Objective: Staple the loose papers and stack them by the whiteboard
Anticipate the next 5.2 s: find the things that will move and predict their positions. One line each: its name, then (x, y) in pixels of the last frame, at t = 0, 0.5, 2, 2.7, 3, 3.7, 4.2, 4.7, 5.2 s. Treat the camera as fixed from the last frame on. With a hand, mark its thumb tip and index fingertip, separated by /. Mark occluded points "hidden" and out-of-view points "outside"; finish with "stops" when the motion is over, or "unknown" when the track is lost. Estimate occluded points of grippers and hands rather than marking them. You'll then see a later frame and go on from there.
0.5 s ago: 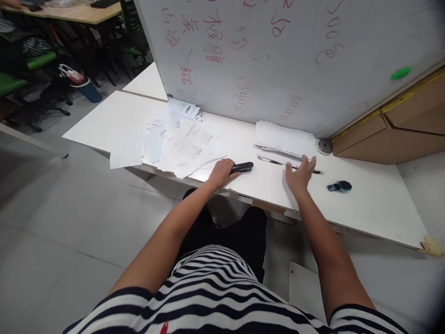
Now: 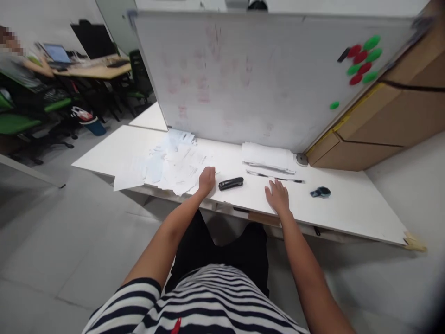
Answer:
set of white sheets with letter text: (191, 167) (185, 165) (220, 154) (258, 193) (261, 193) (257, 193) (259, 196) (256, 193) (276, 207)
left hand: (213, 168)/(215, 173) (202, 171)/(198, 166) (206, 161)/(205, 163) (236, 199)/(229, 191) (232, 197)/(219, 174) (237, 192)/(238, 189) (242, 191)/(244, 188) (241, 193)/(242, 192) (238, 188)/(235, 175)
right hand: (267, 187)/(269, 181) (267, 187)/(269, 181) (265, 187)/(261, 179) (265, 207)/(262, 203) (275, 209)/(271, 204) (274, 204)/(272, 201) (270, 201)/(270, 199) (264, 205)/(263, 200) (285, 224)/(285, 220)

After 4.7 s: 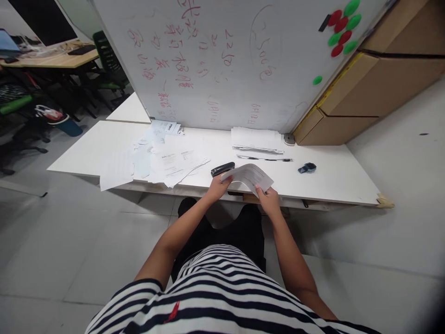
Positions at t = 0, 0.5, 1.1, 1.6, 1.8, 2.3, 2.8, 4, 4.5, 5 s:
black stapler: (222, 169) (227, 168) (230, 175) (229, 174) (229, 173) (230, 174) (231, 174) (225, 171) stops
set of white sheets with letter text: (248, 176) (268, 188) (259, 199) (262, 197) (254, 197) (251, 199) stops
left hand: (234, 178)/(235, 177) (230, 174)/(226, 162) (232, 177)/(230, 171) (232, 177)/(229, 171) (232, 178)/(229, 171) (232, 178)/(230, 172) (234, 175)/(232, 172) (246, 166)/(241, 163) stops
right hand: (257, 187)/(256, 183) (277, 202)/(277, 199) (271, 209)/(269, 206) (274, 208)/(273, 204) (267, 207)/(266, 203) stops

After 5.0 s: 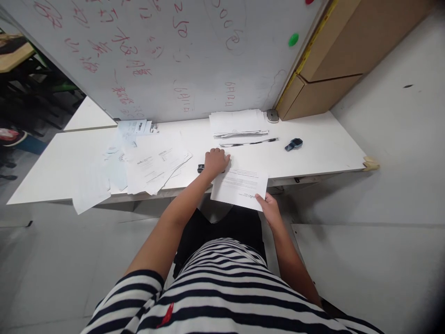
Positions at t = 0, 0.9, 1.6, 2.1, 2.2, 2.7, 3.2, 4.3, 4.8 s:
set of white sheets with letter text: (239, 188) (250, 187) (246, 185) (245, 187) (245, 187) (242, 184) (233, 121) (238, 123) (238, 123)
left hand: (229, 155)/(224, 156) (213, 170)/(209, 162) (210, 170)/(210, 164) (209, 170)/(210, 164) (209, 170)/(210, 164) (209, 170)/(210, 164) (213, 167)/(209, 164) (210, 168)/(202, 153) (179, 163)/(162, 154)
right hand: (256, 195)/(255, 190) (272, 195)/(270, 189) (270, 197)/(267, 188) (268, 198)/(265, 190) (267, 198)/(264, 190) (264, 191)/(261, 184) (247, 121)/(247, 124) (231, 162)/(231, 154) (231, 162)/(232, 155)

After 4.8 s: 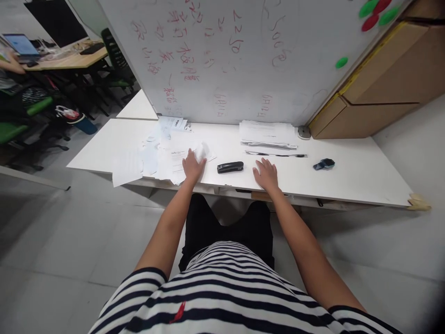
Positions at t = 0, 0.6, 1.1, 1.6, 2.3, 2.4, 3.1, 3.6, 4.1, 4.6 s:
set of white printed forms: (188, 161) (188, 160) (189, 160) (189, 160) (185, 160) (185, 160) (187, 159) (187, 151) (238, 185) (238, 194)
left hand: (205, 159)/(192, 148) (206, 163)/(196, 151) (207, 161)/(195, 151) (204, 159)/(197, 154) (207, 158)/(195, 152) (207, 158)/(195, 153) (201, 156)/(197, 155) (190, 154)/(186, 158) (238, 203)/(242, 195) (243, 217)/(244, 196)

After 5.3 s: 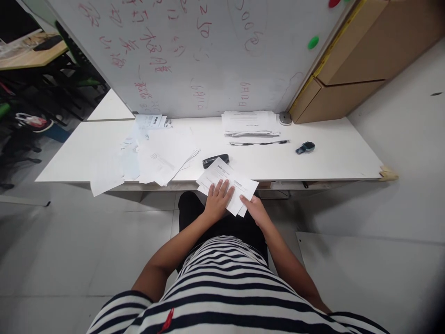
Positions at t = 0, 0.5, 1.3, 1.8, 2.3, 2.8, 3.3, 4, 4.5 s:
black stapler: (215, 160) (215, 160) (215, 160) (215, 160) (215, 160) (220, 160) (221, 164) stops
set of white printed forms: (227, 186) (228, 180) (222, 163) (224, 166) (239, 177) (257, 186) (246, 184) stops
left hand: (229, 200)/(234, 187) (208, 178)/(201, 166) (211, 171)/(211, 164) (211, 170)/(211, 165) (220, 179)/(220, 174) (222, 163)/(218, 158) (223, 167)/(220, 160) (223, 167)/(221, 161) (218, 161)/(220, 165)
right hand: (241, 195)/(239, 192) (249, 182)/(246, 178) (233, 171)/(232, 166) (234, 172)/(234, 169) (247, 187)/(247, 184) (267, 196)/(267, 194) (259, 191)/(258, 189) stops

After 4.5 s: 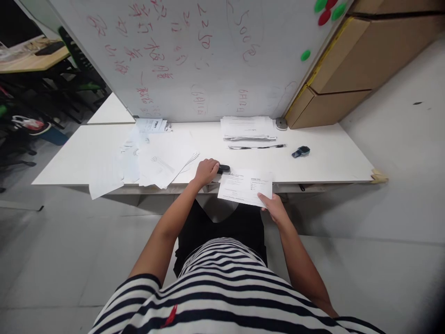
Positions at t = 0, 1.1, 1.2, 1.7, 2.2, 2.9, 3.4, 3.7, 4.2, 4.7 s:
set of white printed forms: (245, 187) (245, 190) (245, 189) (245, 190) (249, 185) (253, 189) (252, 191) (252, 191) (249, 186) (247, 124)
left hand: (217, 164)/(219, 168) (235, 157)/(227, 151) (236, 158)/(228, 150) (226, 145)/(228, 146) (220, 169)/(214, 166) stops
right hand: (258, 194)/(257, 193) (257, 195)/(256, 194) (257, 195)/(256, 194) (257, 195)/(256, 194) (262, 192)/(262, 193) (266, 196)/(264, 195) (266, 197)/(265, 197) (265, 196)/(264, 197) (262, 191)/(262, 193) (256, 127)/(259, 125)

